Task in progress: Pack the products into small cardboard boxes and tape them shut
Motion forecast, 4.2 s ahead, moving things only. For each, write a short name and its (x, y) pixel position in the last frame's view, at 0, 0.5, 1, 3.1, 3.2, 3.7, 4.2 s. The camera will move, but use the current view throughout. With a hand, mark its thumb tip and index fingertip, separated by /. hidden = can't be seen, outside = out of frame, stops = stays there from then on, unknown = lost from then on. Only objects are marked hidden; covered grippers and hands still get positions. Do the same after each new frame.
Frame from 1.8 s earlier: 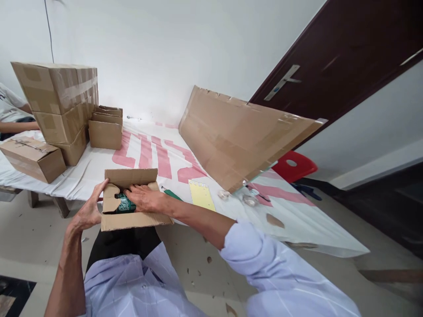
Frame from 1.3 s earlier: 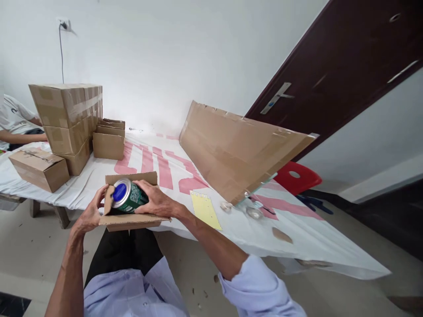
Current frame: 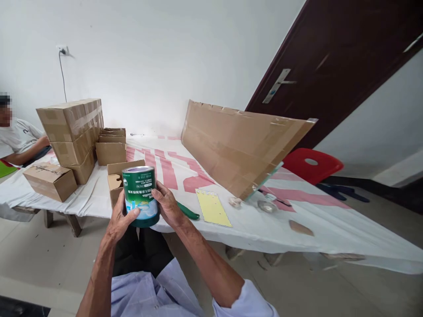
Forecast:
green can: (141, 196) (135, 190) (132, 208) (139, 169) (139, 165) (142, 155) (146, 177)
left hand: (138, 206)/(133, 184) (133, 201)/(128, 184) (117, 214)/(106, 177) (128, 166)/(132, 159) (128, 163)/(132, 156) (128, 155)/(135, 145) (138, 174)/(140, 167)
right hand: (150, 189)/(142, 177) (152, 205)/(144, 186) (155, 217)/(142, 196) (153, 163)/(139, 161) (154, 160)/(139, 157) (165, 150)/(147, 143) (154, 177)/(146, 170)

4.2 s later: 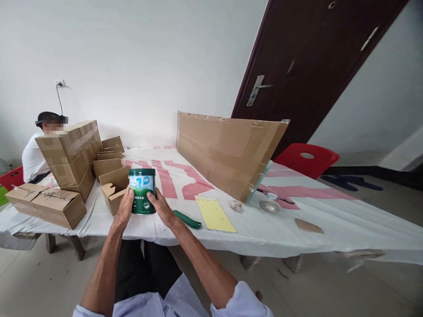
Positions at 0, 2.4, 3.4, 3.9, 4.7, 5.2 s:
green can: (142, 191) (119, 169) hidden hidden hidden hidden
small open cardboard box: (117, 189) (138, 186) (114, 177) (119, 167) stops
left hand: (133, 189)/(136, 182) (102, 185)/(98, 186) (119, 187)/(115, 192) (121, 175)/(119, 176) (135, 194)/(132, 189) (86, 206)/(80, 198)
right hand: (148, 191)/(142, 185) (160, 202)/(149, 197) (156, 220)/(153, 224) unknown

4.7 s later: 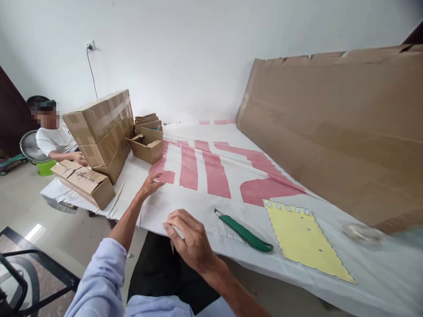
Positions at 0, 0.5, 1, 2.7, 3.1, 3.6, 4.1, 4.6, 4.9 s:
small cardboard box with red snack packs: (93, 188) (93, 188) (96, 185) (171, 219) (181, 223) (186, 225) (187, 227) (180, 218) (172, 216)
left hand: (167, 181)/(163, 174) (110, 191)/(104, 182) (104, 192)/(94, 182) (148, 233)/(143, 201) (156, 243)/(150, 207) (172, 264)/(158, 210) (173, 261)/(162, 208) (168, 254)/(155, 203) (157, 245)/(143, 197)
right hand: (169, 220)/(168, 232) (189, 219)/(192, 228) (189, 217)/(190, 225) (201, 216)/(193, 209) (209, 218)/(203, 220) (220, 222)/(217, 226) (220, 221)/(217, 226) (218, 213)/(213, 203) (212, 214)/(208, 206)

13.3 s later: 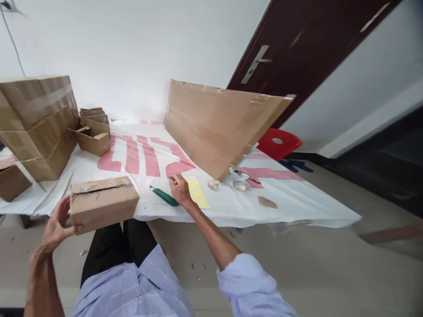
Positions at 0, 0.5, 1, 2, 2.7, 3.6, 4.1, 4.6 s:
small cardboard box with red snack packs: (104, 203) (106, 208) (108, 211) (109, 214) (110, 212) (110, 213) (109, 208) (108, 217)
green utility knife: (165, 196) (165, 196) (165, 196) (156, 198) (155, 186) (169, 177) (153, 197) (151, 198)
left hand: (85, 225)/(74, 196) (86, 226)/(76, 200) (88, 229)/(84, 200) (88, 232)/(87, 201) (88, 225)/(87, 200) (88, 229)/(85, 199) (88, 233)/(80, 191) (86, 239)/(77, 194)
right hand: (169, 180)/(165, 180) (133, 198)/(130, 195) (134, 197)/(131, 191) (153, 188)/(154, 190) (161, 186)/(158, 187) (164, 179)/(164, 178) (154, 194)/(152, 192) (138, 219)/(136, 224)

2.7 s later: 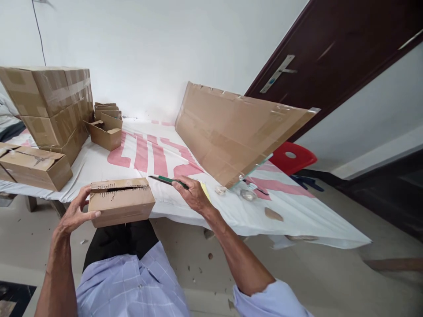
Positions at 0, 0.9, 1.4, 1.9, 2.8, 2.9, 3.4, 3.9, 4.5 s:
green utility knife: (169, 181) (183, 174) (163, 192) (168, 191) stops
left hand: (101, 210)/(101, 188) (100, 214)/(98, 186) (101, 217)/(94, 179) (98, 223)/(91, 181) (103, 218)/(96, 180) (102, 216)/(95, 179) (101, 204)/(93, 176) (100, 198)/(91, 177) (100, 196)/(92, 177)
right hand: (173, 183)/(168, 184) (176, 176)/(176, 176) (163, 190)/(160, 188) (149, 211)/(146, 215) (160, 189)/(152, 194) (165, 191)/(152, 194) (153, 195)/(149, 193) (151, 184)/(149, 184) (151, 180)/(147, 179)

